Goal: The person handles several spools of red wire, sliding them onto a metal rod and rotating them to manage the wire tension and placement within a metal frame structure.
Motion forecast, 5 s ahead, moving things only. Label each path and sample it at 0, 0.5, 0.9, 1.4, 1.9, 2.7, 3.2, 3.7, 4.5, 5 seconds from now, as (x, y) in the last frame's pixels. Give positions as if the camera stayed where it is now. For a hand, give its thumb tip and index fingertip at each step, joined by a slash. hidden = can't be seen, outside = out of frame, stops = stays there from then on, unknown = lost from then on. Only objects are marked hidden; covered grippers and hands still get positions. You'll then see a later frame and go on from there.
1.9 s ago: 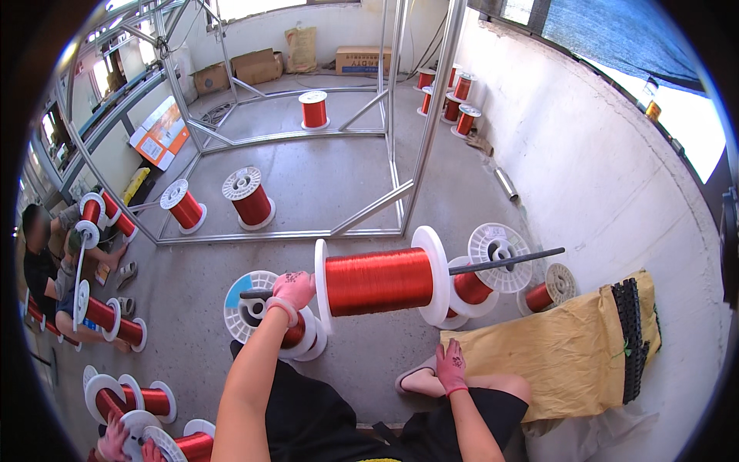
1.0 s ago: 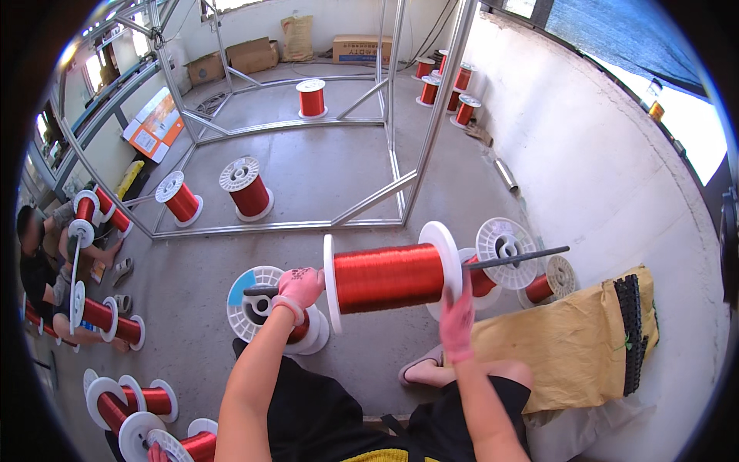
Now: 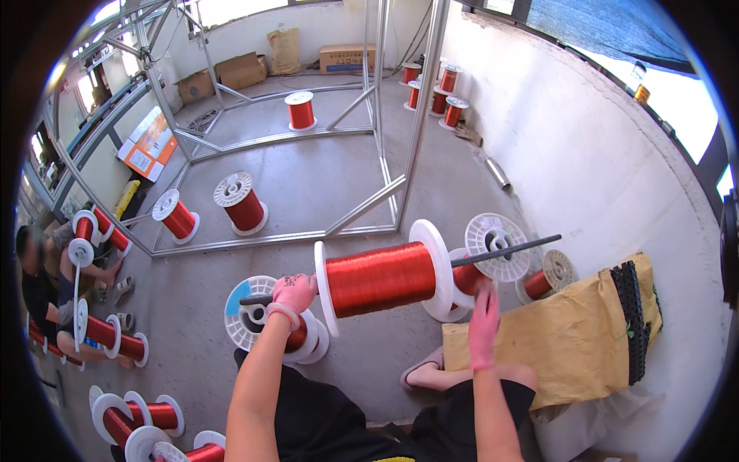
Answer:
right hand: (478, 296)/(485, 282) (434, 273)/(452, 259) (436, 342)/(454, 333) (462, 327)/(467, 319) (431, 248)/(453, 239) (427, 350)/(447, 339) (428, 216)/(448, 213) (428, 335)/(445, 321) (475, 293)/(479, 285) (440, 304)/(461, 287)

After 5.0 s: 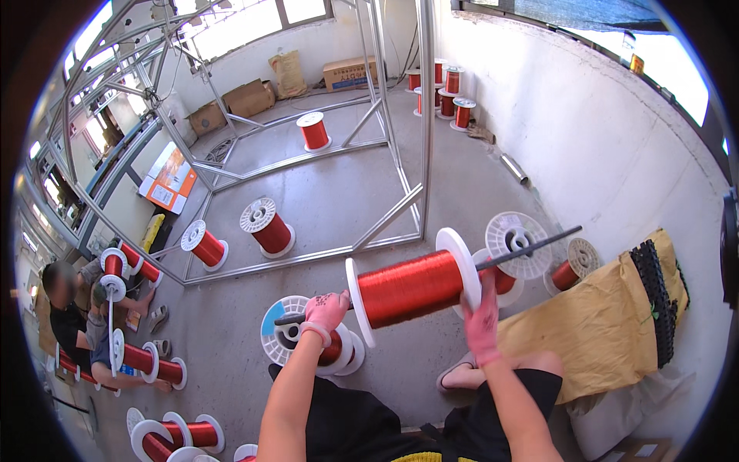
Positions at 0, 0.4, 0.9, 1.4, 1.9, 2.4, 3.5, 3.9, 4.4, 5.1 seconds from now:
dark metal rod: (505, 258) (499, 254) (497, 257) (514, 252) (498, 255) (507, 253) (520, 251) (519, 250) (508, 253) (513, 254)
right hand: (467, 306)/(486, 288) (459, 343)/(478, 330) (479, 320)/(489, 311) (453, 265)/(469, 252) (424, 359)/(435, 350) (472, 283)/(465, 279) (453, 229)/(458, 228) (451, 234)/(461, 233) (462, 322)/(468, 309) (464, 264)/(469, 257)

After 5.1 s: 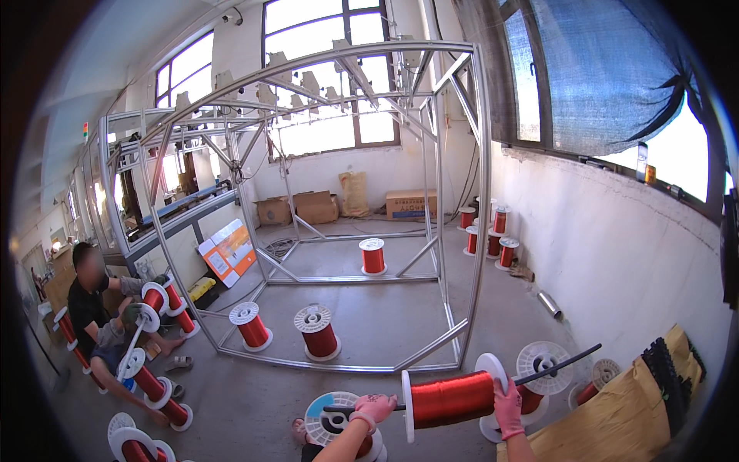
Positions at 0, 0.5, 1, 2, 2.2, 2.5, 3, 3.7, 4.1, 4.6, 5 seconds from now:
white spool of red wire: (451, 398) (451, 399) (454, 399) (457, 388) (475, 373) hidden hidden hidden hidden (464, 408) (459, 405)
dark metal rod: (539, 374) (533, 375) (537, 373) (522, 368) (530, 352) (546, 332) hidden hidden hidden (535, 369) (524, 366)
left hand: (395, 397)/(385, 406) (394, 397)/(384, 406) (397, 397)/(388, 405) (404, 419)/(396, 413) (411, 413)/(399, 416) (411, 415)/(399, 419) (403, 437)/(394, 432) (401, 448)/(393, 441) (400, 434)/(391, 431) (406, 446)/(399, 443) (404, 414)/(396, 426)
right hand: (496, 382)/(501, 378) (498, 397)/(502, 393) (500, 384)/(502, 385) (459, 220)/(452, 228) (450, 157)/(448, 162) (439, 132)/(441, 134) (420, 113)/(421, 112) (421, 117)/(423, 120) (423, 123)/(426, 122) (442, 193)/(448, 189) (460, 312)/(473, 315)

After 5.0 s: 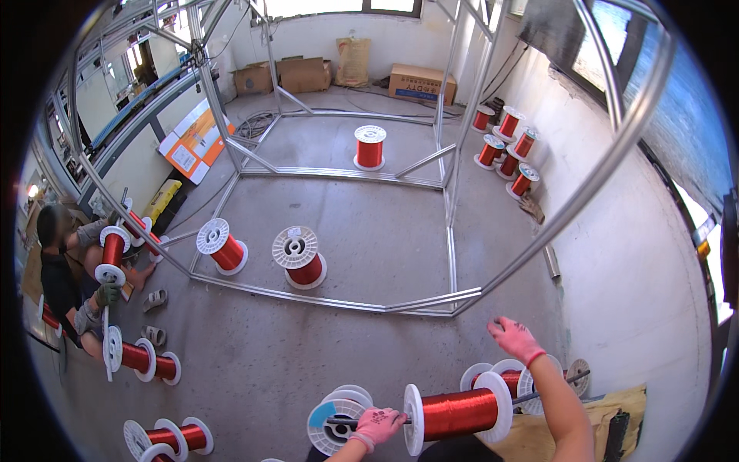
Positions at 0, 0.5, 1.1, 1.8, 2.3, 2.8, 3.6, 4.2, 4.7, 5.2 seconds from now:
white spool of red wire: (458, 413) (452, 405) (433, 373) (456, 428) (447, 403) (439, 377) (449, 402) (448, 401) (433, 370) (436, 381)
dark metal rod: (528, 396) (545, 389) (523, 381) (529, 391) (533, 389) (528, 389) (540, 395) (541, 395) (527, 392) (525, 390)
left hand: (405, 417)/(394, 419) (388, 400)/(382, 395) (388, 393)/(377, 384) (393, 392)/(379, 394) (391, 394)/(377, 395) (394, 394)/(380, 392) (396, 396)/(380, 399) (396, 395)/(380, 397) stops
right hand: (491, 326)/(499, 320) (490, 375)/(492, 368) (459, 432)/(467, 429) (501, 436)/(492, 431) (495, 401)/(499, 389) (466, 430)/(472, 425) (501, 375)/(506, 368) (502, 372)/(505, 364) (463, 431)/(468, 427) (488, 417)/(487, 416)

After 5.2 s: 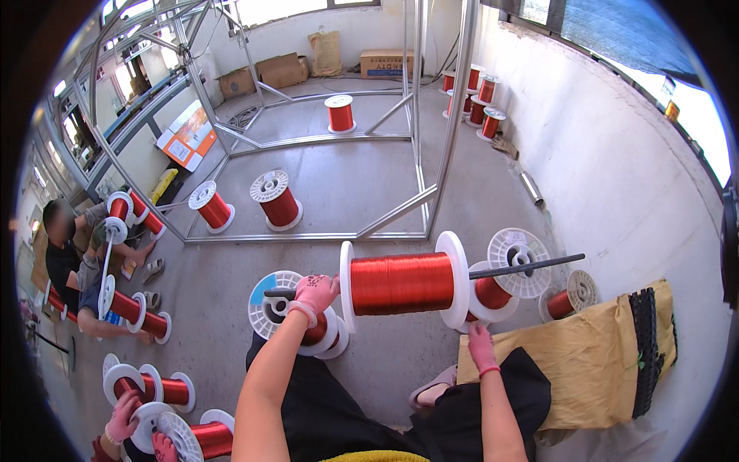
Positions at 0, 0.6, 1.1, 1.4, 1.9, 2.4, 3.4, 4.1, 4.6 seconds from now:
dark metal rod: (501, 271) (520, 268) (507, 273) (506, 272) (522, 268) (506, 273) (517, 271) (503, 272) (501, 272)
right hand: (472, 325)/(472, 328) (442, 231)/(460, 232) (453, 349)/(459, 344) (460, 336)/(465, 335) (452, 224)/(467, 223) (450, 285)/(457, 280) (484, 255)/(491, 247) (451, 306)/(465, 293) (450, 337)/(457, 334)

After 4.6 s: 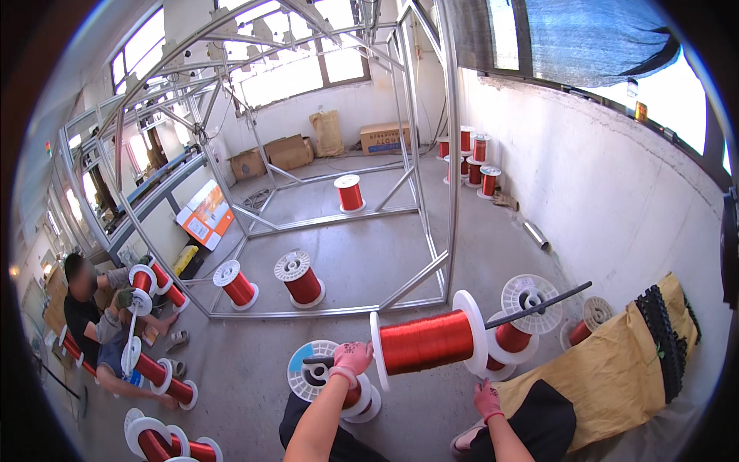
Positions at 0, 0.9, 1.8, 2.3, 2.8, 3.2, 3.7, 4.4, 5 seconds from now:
dark metal rod: (516, 315) (523, 314) (516, 315) (533, 309) (529, 310) (518, 314) (518, 314) (524, 312) (517, 315)
right hand: (478, 385)/(485, 382) (457, 295)/(469, 292) (468, 401)/(476, 398) (475, 287)/(488, 281) (462, 291)/(470, 296) (478, 415)/(486, 402) (475, 399)/(478, 396) (460, 291)/(470, 290) (484, 395)/(487, 387)

